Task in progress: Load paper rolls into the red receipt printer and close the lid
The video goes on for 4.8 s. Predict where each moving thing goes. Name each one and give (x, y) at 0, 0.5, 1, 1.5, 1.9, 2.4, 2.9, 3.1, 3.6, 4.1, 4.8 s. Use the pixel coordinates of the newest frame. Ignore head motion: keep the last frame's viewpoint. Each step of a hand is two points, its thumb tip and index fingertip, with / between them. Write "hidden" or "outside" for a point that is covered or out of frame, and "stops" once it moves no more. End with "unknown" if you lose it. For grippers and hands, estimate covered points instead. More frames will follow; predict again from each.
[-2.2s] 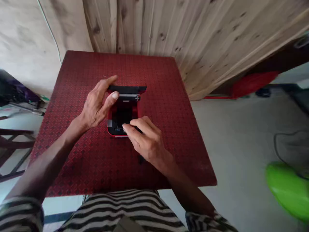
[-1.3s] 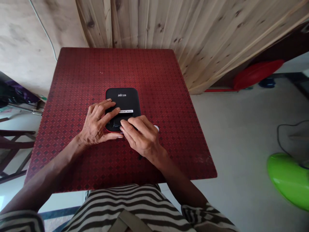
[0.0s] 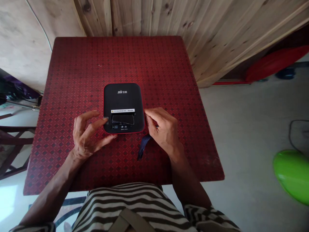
black hinged lid of red receipt printer: (123, 98) (122, 81) (120, 77) (120, 77) (120, 77) (120, 77) (120, 77) (120, 77) (120, 77) (120, 77) (122, 97)
black paper roll with white end: (120, 110) (120, 110) (119, 105) (124, 112) (162, 105) stops
dark paper roll with bluish tail: (157, 131) (157, 131) (157, 131) (157, 131) (157, 131) (157, 131) (150, 122) (122, 105) stops
left hand: (114, 133)/(107, 120) (114, 133)/(107, 120) (115, 134)/(108, 120) (115, 134)/(108, 120) (115, 134)/(106, 119) (116, 135)/(107, 118) (115, 134)/(107, 119) (114, 135)/(108, 120) (115, 135)/(108, 119) (104, 121)/(95, 97) (108, 122)/(119, 108)
right hand: (148, 115)/(140, 114) (149, 111)/(140, 109) (122, 102)/(120, 104) (133, 111)/(128, 107) (160, 107)/(161, 101) (159, 138)/(158, 123) (151, 130)/(137, 118) (128, 107)/(118, 104) (125, 103)/(120, 108) (128, 120)/(116, 117) (125, 128)/(120, 131)

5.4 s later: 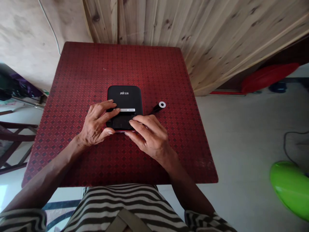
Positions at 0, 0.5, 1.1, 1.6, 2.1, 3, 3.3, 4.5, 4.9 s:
black hinged lid of red receipt printer: (125, 99) (124, 78) stops
black paper roll with white end: (160, 106) (160, 106) (160, 106) (160, 106) (160, 106) (160, 106) (160, 106) (171, 108) (126, 105)
dark paper roll with bluish tail: (122, 106) (122, 106) (122, 106) (122, 106) (121, 106) (155, 111) (163, 131) (156, 138) (156, 138)
left hand: (114, 134)/(121, 111) (113, 132)/(109, 117) (117, 133)/(111, 117) (119, 131)/(111, 119) (118, 131)/(110, 116) stops
right hand: (128, 132)/(126, 124) (151, 118)/(146, 115) (147, 119)/(140, 116) (147, 119)/(139, 116) (124, 102)/(119, 106) (158, 119)/(149, 102) (155, 135)/(158, 127) (164, 115)/(165, 103) (134, 109)/(123, 105)

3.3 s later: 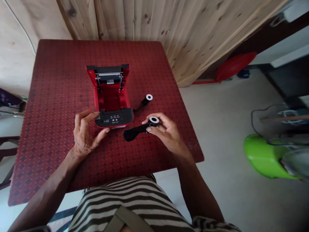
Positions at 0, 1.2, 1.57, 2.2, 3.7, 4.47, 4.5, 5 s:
black hinged lid of red receipt printer: (109, 74) (109, 74) (109, 74) (109, 74) (112, 95) stops
black paper roll with white end: (147, 99) (157, 99) (117, 101) (114, 103) hidden hidden hidden hidden
dark paper roll with bluish tail: (153, 122) (147, 130) (147, 130) (147, 130) (147, 130) (147, 130) (147, 130) (137, 133)
left hand: (108, 128)/(99, 113) (109, 129)/(99, 113) (108, 129)/(99, 114) (110, 130)/(100, 115) (109, 128)/(110, 105) (110, 132)/(101, 111) (109, 132)/(100, 113) (108, 130)/(100, 115)
right hand: (146, 127)/(147, 119) (151, 107)/(151, 95) (122, 105)/(111, 101) (114, 102)/(110, 105) (117, 118)/(112, 120) (149, 111)/(143, 111) (153, 111)/(147, 112) (132, 135)/(131, 131)

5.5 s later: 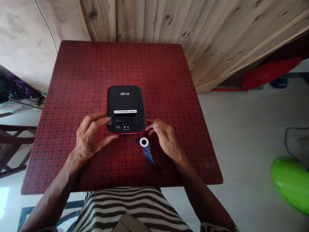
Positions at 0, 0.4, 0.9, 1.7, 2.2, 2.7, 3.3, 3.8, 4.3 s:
black hinged lid of red receipt printer: (125, 100) (126, 86) (125, 79) stops
black paper roll with white end: hidden (124, 107) (122, 106) (137, 99) (164, 113) stops
dark paper roll with bluish tail: (143, 142) (143, 142) (143, 142) (143, 142) (143, 142) (144, 142) (129, 112) (122, 110) (121, 110)
left hand: (116, 135)/(110, 120) (116, 134)/(110, 119) (117, 134)/(110, 117) (120, 134)/(113, 114) (123, 136)/(118, 113) (121, 136)/(117, 114) (118, 136)/(116, 117) (121, 139)/(115, 116) (101, 126)/(98, 93)
right hand: (155, 123)/(147, 131) (154, 119)/(142, 122) (122, 102)/(119, 105) (137, 104)/(134, 98) (163, 117)/(164, 110) (150, 142)/(139, 133) (136, 116)/(126, 111) (127, 106)/(124, 108) (127, 121)/(121, 122)

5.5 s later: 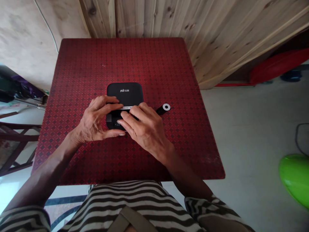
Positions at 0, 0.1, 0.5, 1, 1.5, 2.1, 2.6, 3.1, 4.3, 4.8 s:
black hinged lid of red receipt printer: (125, 95) (125, 95) (126, 92) (125, 96) (124, 75) stops
dark paper roll with bluish tail: (124, 105) (124, 105) (124, 105) (124, 105) (124, 105) (124, 105) (124, 105) (124, 105) (126, 102) (155, 142)
left hand: (124, 135)/(123, 106) (124, 136)/(123, 107) (121, 132)/(122, 97) (123, 136)/(124, 109) (121, 135)/(114, 109) (116, 132)/(110, 117) (115, 130)/(111, 116) (118, 130)/(112, 116) (121, 132)/(112, 111) (121, 130)/(111, 110)
right hand: (122, 120)/(122, 118) (122, 117)/(121, 116) (123, 116)/(117, 118) (127, 123)/(120, 122) (151, 115)/(147, 104) (147, 115)/(142, 105) (146, 115)/(141, 105) (148, 110)/(149, 100) (126, 108)/(124, 102) (156, 147)/(150, 136)

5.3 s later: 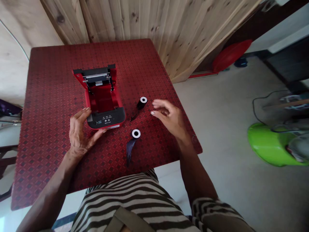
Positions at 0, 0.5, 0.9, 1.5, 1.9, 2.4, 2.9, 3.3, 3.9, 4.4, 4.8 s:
black hinged lid of red receipt printer: (96, 76) (96, 76) (96, 76) (96, 76) (96, 76) (103, 87) (104, 96) stops
black paper roll with white end: (142, 102) (148, 106) (104, 102) (105, 106) stops
left hand: (106, 130)/(91, 111) (107, 130)/(92, 111) (108, 131)/(92, 112) (108, 131)/(92, 111) (101, 134)/(88, 111) (77, 87)/(89, 79) (101, 133)/(101, 105) (105, 136)/(102, 107) (101, 131)/(92, 117) stops
right hand: (152, 113)/(152, 103) (143, 116)/(139, 101) (110, 102)/(102, 102) (107, 102)/(104, 105) (108, 115)/(107, 120) (108, 120)/(102, 123) (108, 123)/(102, 124) (108, 122)/(102, 123) (126, 108)/(122, 109) (126, 112)/(120, 113) (126, 112)/(120, 112)

